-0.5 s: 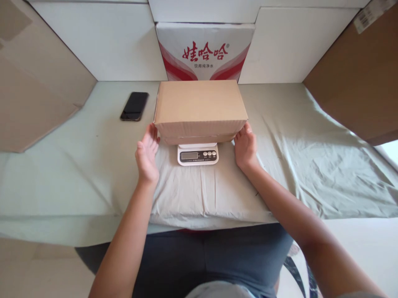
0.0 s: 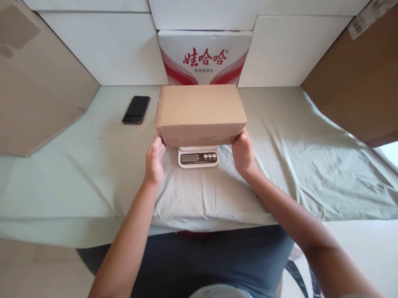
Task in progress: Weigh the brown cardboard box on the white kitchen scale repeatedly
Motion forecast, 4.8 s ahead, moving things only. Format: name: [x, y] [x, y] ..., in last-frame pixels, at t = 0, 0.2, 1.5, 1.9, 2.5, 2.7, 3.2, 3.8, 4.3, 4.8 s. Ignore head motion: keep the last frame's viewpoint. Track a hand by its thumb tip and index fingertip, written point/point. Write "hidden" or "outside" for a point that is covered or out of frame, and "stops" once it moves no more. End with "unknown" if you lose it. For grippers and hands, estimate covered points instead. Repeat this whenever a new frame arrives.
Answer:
brown cardboard box: [200, 115] [202, 107] [198, 94] [198, 94] [197, 91] [201, 111] [199, 115] stops
left hand: [149, 142]/[168, 129] [141, 136]/[168, 123] [153, 102]/[161, 97] [155, 99]/[173, 95] [134, 113]/[169, 104] [141, 140]/[170, 127] [139, 143]/[169, 129] [126, 142]/[156, 122] [133, 139]/[157, 122] [137, 140]/[159, 125]
right hand: [243, 131]/[228, 121] [247, 122]/[233, 112] [227, 101]/[230, 93] [220, 100]/[218, 93] [226, 117]/[226, 95] [232, 138]/[231, 115] [231, 141]/[227, 119] [243, 136]/[244, 113] [245, 128]/[241, 117] [234, 144]/[243, 120]

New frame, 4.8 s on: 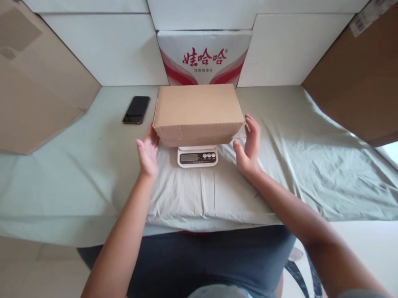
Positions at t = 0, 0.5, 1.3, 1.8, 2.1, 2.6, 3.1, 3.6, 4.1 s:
left hand: [136, 139]/[158, 124] [147, 139]/[164, 130] [159, 139]/[165, 131] [157, 138]/[163, 128] [155, 138]/[162, 129] [155, 139]/[162, 127] [156, 139]/[164, 129] [157, 139]/[166, 130] [151, 138]/[158, 125]
right hand: [233, 143]/[243, 120] [223, 148]/[231, 147] [229, 145]/[236, 147] [209, 162]/[204, 157] [218, 157]/[215, 159] [230, 143]/[230, 118] [230, 142]/[227, 118] [229, 142]/[226, 118] [238, 137]/[236, 116]

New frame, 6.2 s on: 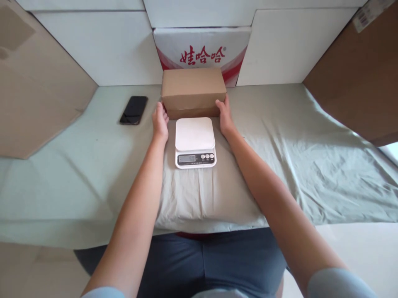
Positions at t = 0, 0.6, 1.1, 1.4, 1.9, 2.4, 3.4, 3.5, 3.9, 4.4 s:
brown cardboard box: [193, 94] [194, 93] [194, 93] [194, 93] [195, 78] [194, 110] [197, 115] stops
left hand: [155, 98]/[167, 99] [152, 102]/[160, 97] [155, 97]/[164, 96] [155, 100]/[166, 97] [148, 93]/[166, 91] [141, 141]/[162, 127] [145, 143]/[161, 126] [145, 143]/[160, 125] [138, 141]/[150, 122] [139, 138]/[155, 119]
right hand: [216, 100]/[216, 91] [221, 98]/[222, 89] [218, 100]/[216, 91] [216, 100]/[215, 91] [219, 95]/[221, 77] [219, 141]/[229, 111] [225, 139]/[230, 113] [224, 140]/[231, 112] [232, 136]/[236, 110] [239, 131]/[238, 113]

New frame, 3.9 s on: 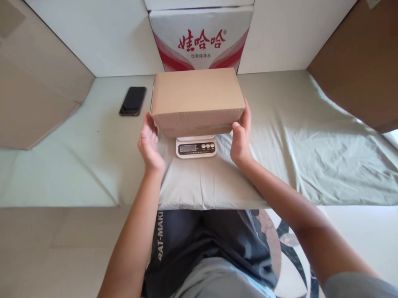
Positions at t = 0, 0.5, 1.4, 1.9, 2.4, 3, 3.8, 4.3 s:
brown cardboard box: [197, 103] [197, 103] [197, 103] [198, 103] [198, 103] [198, 103] [187, 65] [194, 81]
left hand: [139, 130]/[150, 111] [140, 127]/[155, 109] [137, 123]/[156, 111] [138, 126]/[152, 109] [137, 128]/[153, 112] [139, 128]/[156, 114] [136, 82]/[157, 80] [153, 87]/[169, 89]
right hand: [233, 123]/[237, 97] [241, 119]/[239, 102] [243, 118]/[240, 104] [240, 119]/[236, 106] [238, 121]/[233, 108] [238, 121]/[233, 110] [221, 73]/[218, 60] [217, 85]/[217, 82]

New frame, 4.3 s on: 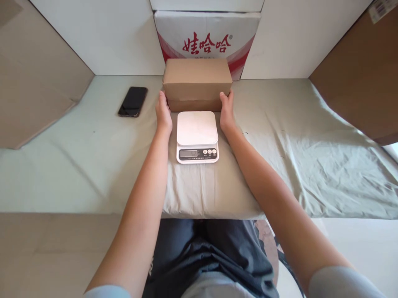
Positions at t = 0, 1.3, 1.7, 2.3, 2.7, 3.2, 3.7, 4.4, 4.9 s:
brown cardboard box: [197, 84] [197, 85] [197, 86] [194, 78] [199, 92] [201, 107] stops
right hand: [220, 90]/[220, 86] [217, 92]/[217, 89] [216, 93]/[217, 89] [217, 89]/[218, 82] [230, 132]/[235, 102] [229, 138]/[233, 114] [233, 135]/[235, 113] [230, 134]/[231, 115] [231, 133]/[231, 115]

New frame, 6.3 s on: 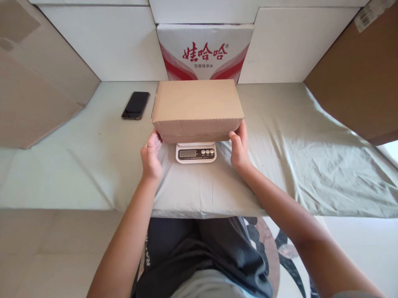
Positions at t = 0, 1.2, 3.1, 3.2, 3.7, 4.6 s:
brown cardboard box: [198, 111] [199, 88] [196, 75] [193, 70] [199, 104] [198, 111]
right hand: [230, 131]/[228, 117] [222, 96]/[223, 87] [216, 88]/[221, 72] [215, 83]/[226, 59] [224, 139]/[235, 109] [223, 138]/[230, 111]

